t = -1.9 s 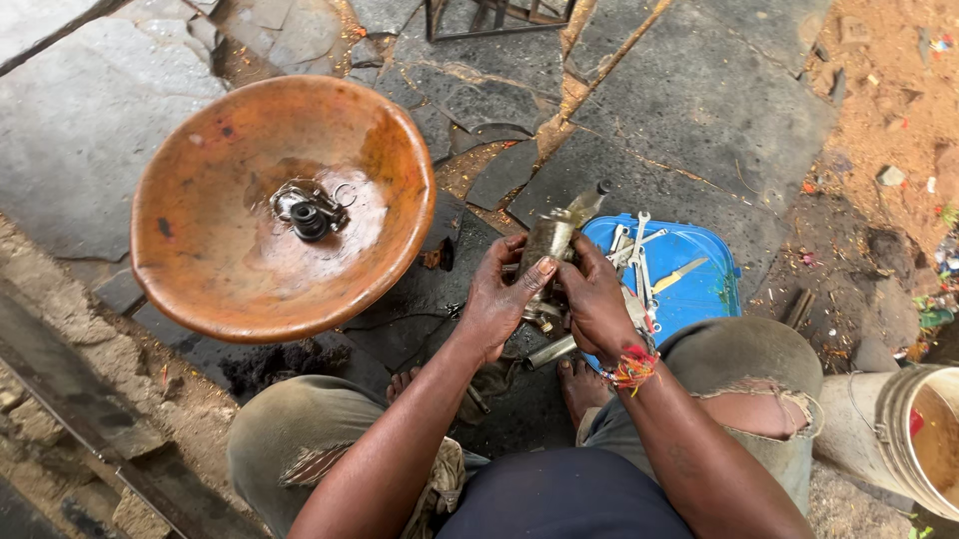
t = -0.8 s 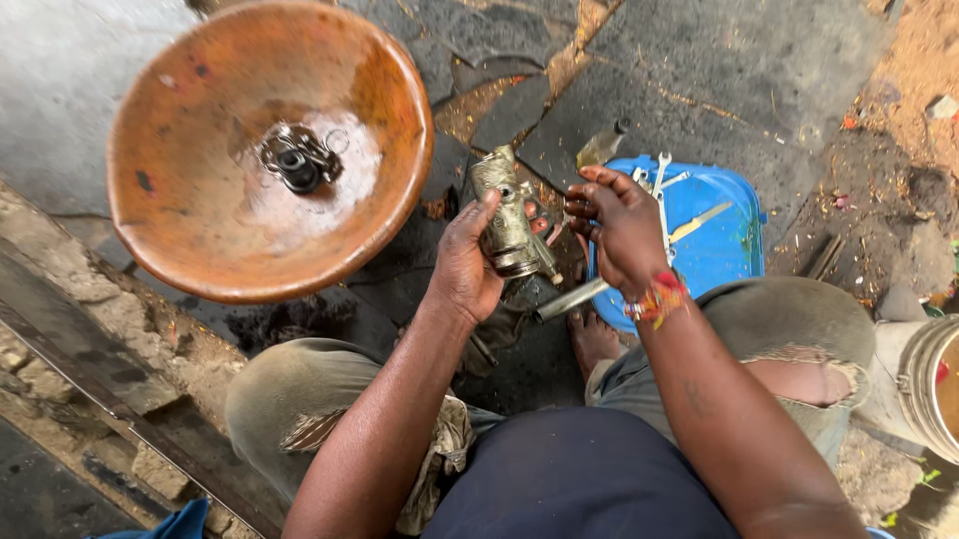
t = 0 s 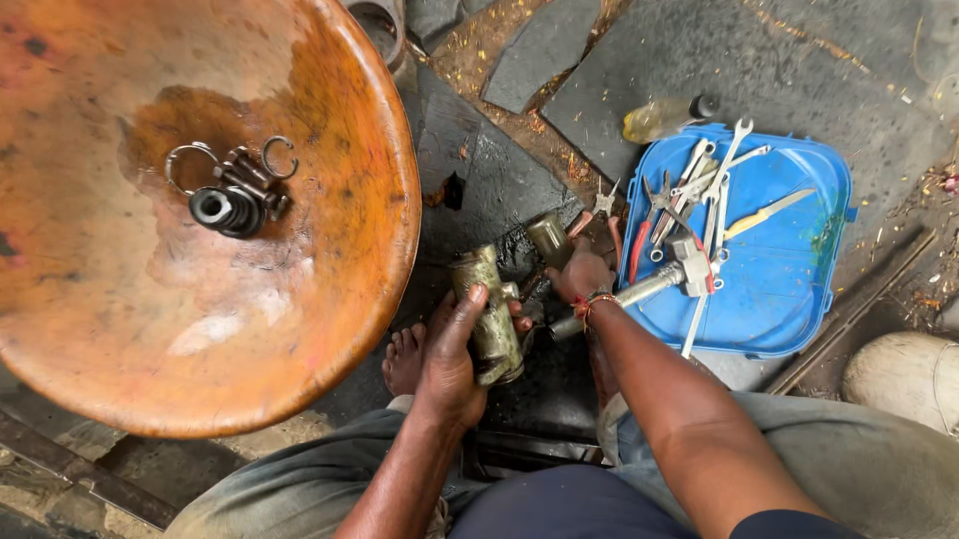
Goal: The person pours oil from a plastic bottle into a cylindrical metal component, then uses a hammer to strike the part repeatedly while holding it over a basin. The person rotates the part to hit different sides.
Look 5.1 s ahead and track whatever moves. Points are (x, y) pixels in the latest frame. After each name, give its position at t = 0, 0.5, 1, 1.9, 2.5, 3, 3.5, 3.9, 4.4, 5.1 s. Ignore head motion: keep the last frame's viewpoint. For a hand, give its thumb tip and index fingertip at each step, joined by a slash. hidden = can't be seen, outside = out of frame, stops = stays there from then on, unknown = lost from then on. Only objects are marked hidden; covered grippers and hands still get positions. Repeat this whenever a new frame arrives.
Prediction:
cylindrical metal component: (489, 314) (508, 304) (515, 307) (619, 278) (629, 309) (624, 310) (623, 305) (623, 309) (625, 298) (621, 294)
large clear plastic oil bottle with black cap: (664, 118) (664, 118) (664, 118) outside hidden hidden hidden hidden hidden hidden
small plastic bottle with pale nozzle cap: (550, 240) (612, 153) (642, 159) stops
left hand: (476, 290)/(495, 281) (531, 323)/(511, 281) (541, 333)/(514, 287) (650, 322)/(615, 253) (672, 360)/(624, 288) (684, 364)/(628, 284) (681, 360)/(626, 288) (681, 364)/(620, 289) (678, 358)/(619, 272) (673, 344)/(613, 271)
right hand: (547, 271)/(578, 242) (630, 166)/(647, 152) (650, 137)/(670, 93) outside/(932, 10) unknown

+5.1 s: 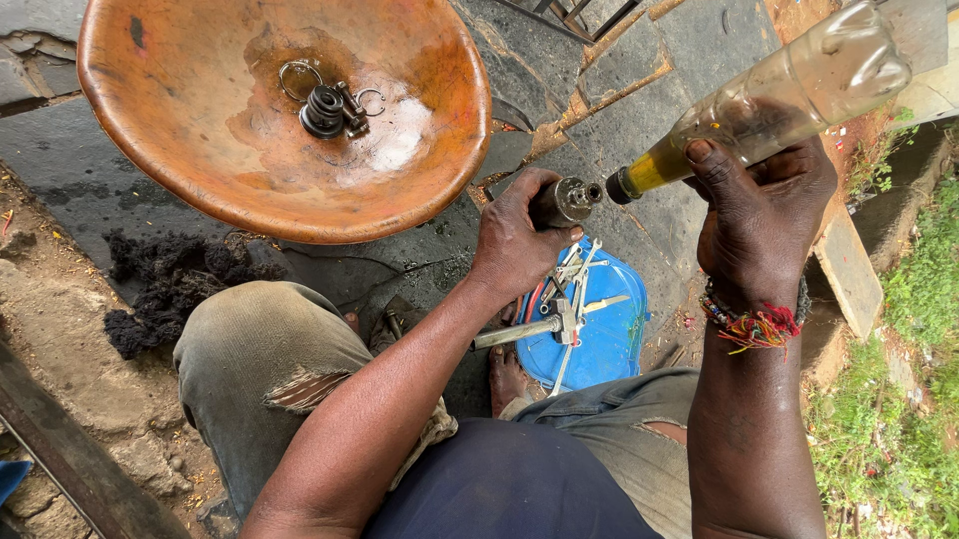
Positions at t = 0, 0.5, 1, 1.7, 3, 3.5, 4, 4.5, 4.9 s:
cylindrical metal component: (563, 202) (569, 203) (469, 108) (397, 101) stops
large clear plastic oil bottle with black cap: (767, 103) (762, 102) outside outside outside outside stops
left hand: (581, 234)/(563, 188) (584, 235)/(567, 184) (497, 125)/(459, 81) (426, 112)/(382, 84) stops
right hand: (702, 149)/(741, 105) (698, 144)/(734, 107) outside outside outside outside stops

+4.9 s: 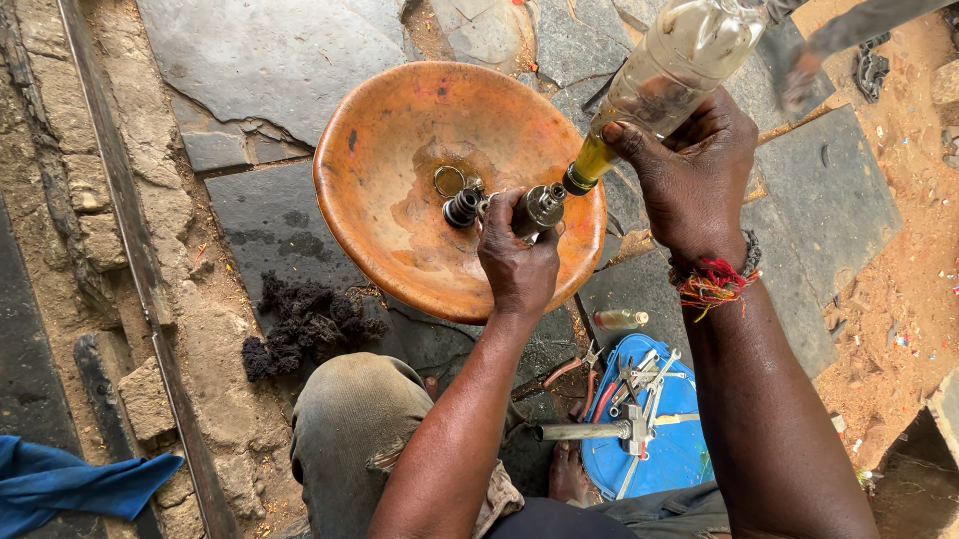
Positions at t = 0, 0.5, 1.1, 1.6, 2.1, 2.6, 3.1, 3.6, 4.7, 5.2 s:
cylindrical metal component: (539, 208) (539, 211) (538, 213) (525, 209) (546, 182) (530, 188) (542, 175) (537, 175) (577, 215) (559, 219)
large clear plastic oil bottle with black cap: (667, 76) (669, 81) (674, 95) (693, 215) (586, 354) (493, 365) (510, 347) (525, 386) stops
left hand: (557, 221)/(530, 197) (558, 223)/(531, 197) (560, 224)/(532, 199) (553, 223)/(524, 194) (564, 211)/(540, 165) (541, 207)/(524, 166) (557, 202)/(542, 156) (551, 204)/(534, 156) (582, 202)/(576, 184) (571, 212)/(560, 157)
right hand: (612, 126)/(640, 92) (614, 129)/(640, 97) (624, 132)/(645, 104) (695, 203)/(681, 203) (569, 345)/(559, 346) (490, 369)/(493, 354) (493, 353)/(509, 326) (542, 325)/(555, 303) (609, 244)/(553, 218) (577, 233)/(538, 241)

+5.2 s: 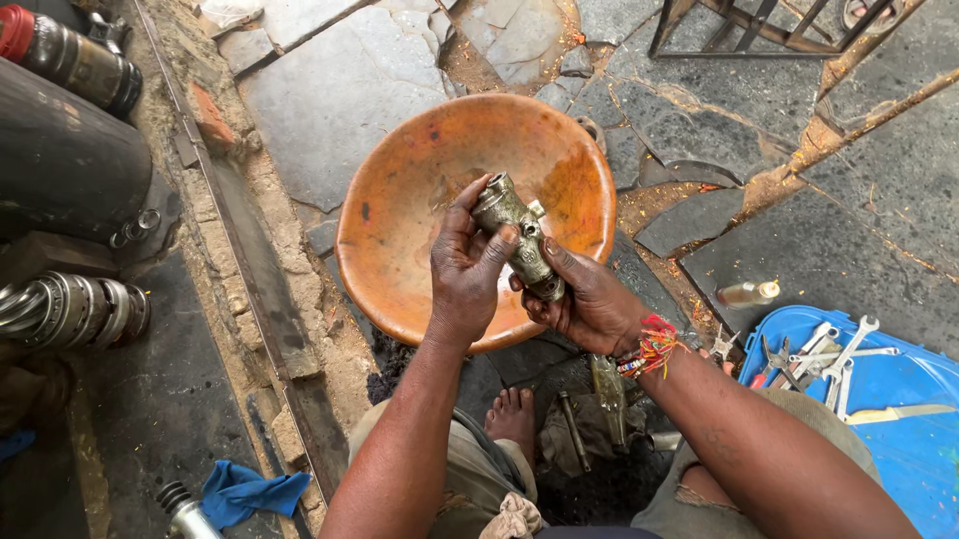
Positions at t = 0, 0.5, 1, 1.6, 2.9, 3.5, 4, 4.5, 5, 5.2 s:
cylindrical metal component: (518, 237) (511, 233) (502, 238) (472, 227) (498, 228) (498, 281) (480, 234) (463, 241) (455, 240) (452, 239)
left hand: (513, 232)/(490, 180) (514, 243)/(480, 173) (499, 230)/(470, 177) (469, 220)/(421, 182) (503, 239)/(454, 209) (485, 189)/(431, 158) (495, 198)/(440, 165) (443, 210)/(414, 193) (438, 207)/(402, 191) (436, 209)/(397, 194)
right hand: (554, 240)/(519, 258) (546, 238)/(516, 246) (554, 238)/(504, 249) (546, 239)/(509, 233) (519, 284)/(527, 224) (505, 279)/(517, 247) (508, 280)/(513, 226) (494, 301)/(497, 243) (489, 293)/(491, 240) (491, 289)/(495, 241)

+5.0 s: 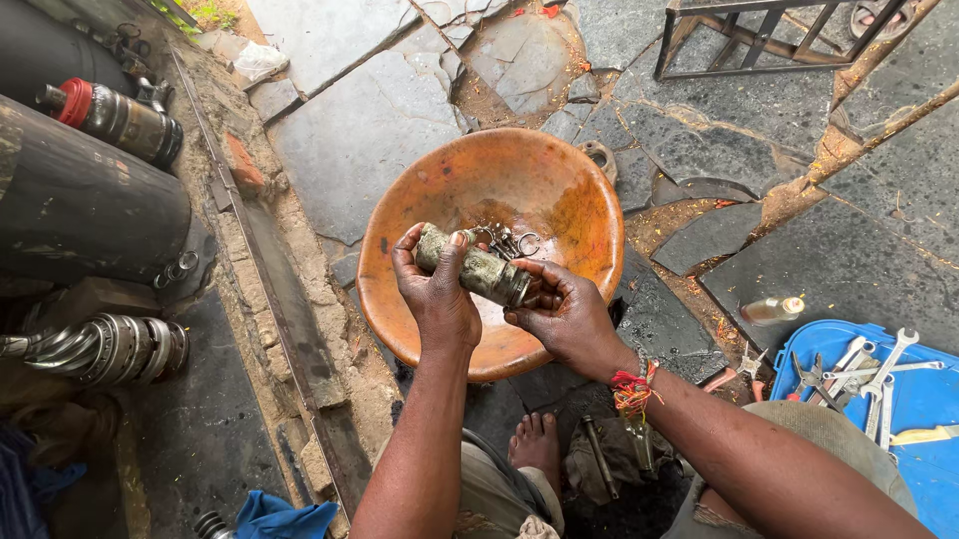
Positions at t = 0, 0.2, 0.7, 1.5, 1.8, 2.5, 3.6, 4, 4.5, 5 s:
cylindrical metal component: (474, 268) (471, 267) (464, 269) (464, 273) (464, 275) (462, 274) (474, 289) (467, 289) (460, 290) (459, 294)
left hand: (456, 238)/(423, 225) (454, 240)/(418, 228) (446, 242)/(410, 240) (445, 243)/(416, 243) (448, 244)/(416, 242) (446, 245)/(412, 242) (431, 241)/(428, 237) (421, 245)/(421, 237) (409, 252)/(418, 232) (413, 255)/(423, 230)
right hand: (509, 318)/(509, 266) (510, 314)/(512, 267) (514, 306)/(513, 267) (513, 311)/(520, 277) (512, 314)/(517, 280) (515, 305)/(523, 279) (532, 290)/(527, 288) (522, 306)/(522, 295) (519, 314)/(518, 301) (522, 309)/(515, 306)

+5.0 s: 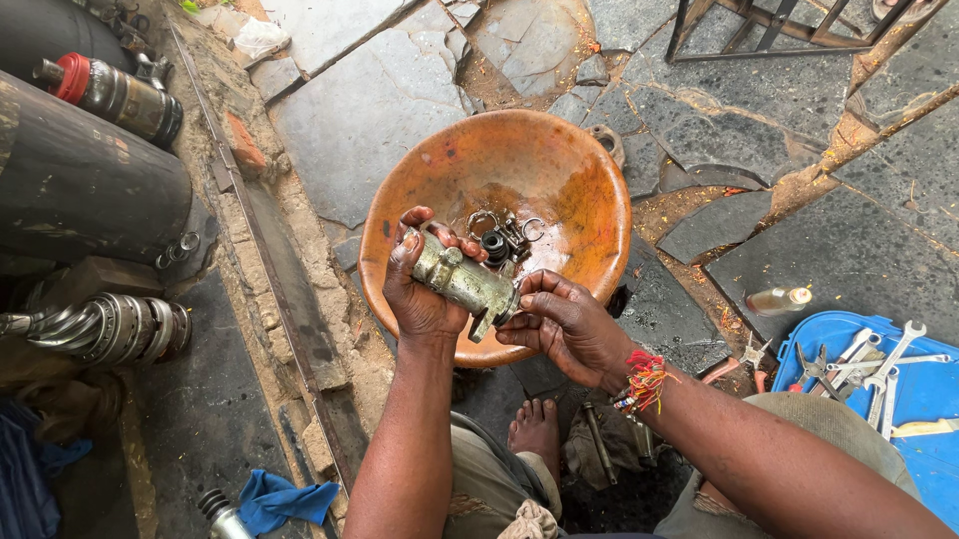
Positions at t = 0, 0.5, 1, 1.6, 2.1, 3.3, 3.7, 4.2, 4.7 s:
cylindrical metal component: (463, 280) (468, 280) (470, 278) (481, 281) (478, 273) (511, 301) (521, 283) (501, 260) (476, 251)
left hand: (415, 240)/(425, 213) (426, 243)/(435, 212) (431, 239)/(436, 210) (440, 237)/(446, 208) (427, 233)/(436, 205) (444, 243)/(469, 234) (468, 229)/(476, 217) (458, 216)/(458, 219) (420, 217)/(425, 205)
right hand: (527, 295)/(521, 293) (521, 314)/(519, 300) (527, 307)/(528, 297) (520, 321)/(515, 294) (541, 281)/(527, 281) (548, 359)/(564, 284) (561, 339)/(574, 260) (664, 277)/(669, 239) (730, 321)/(732, 308)

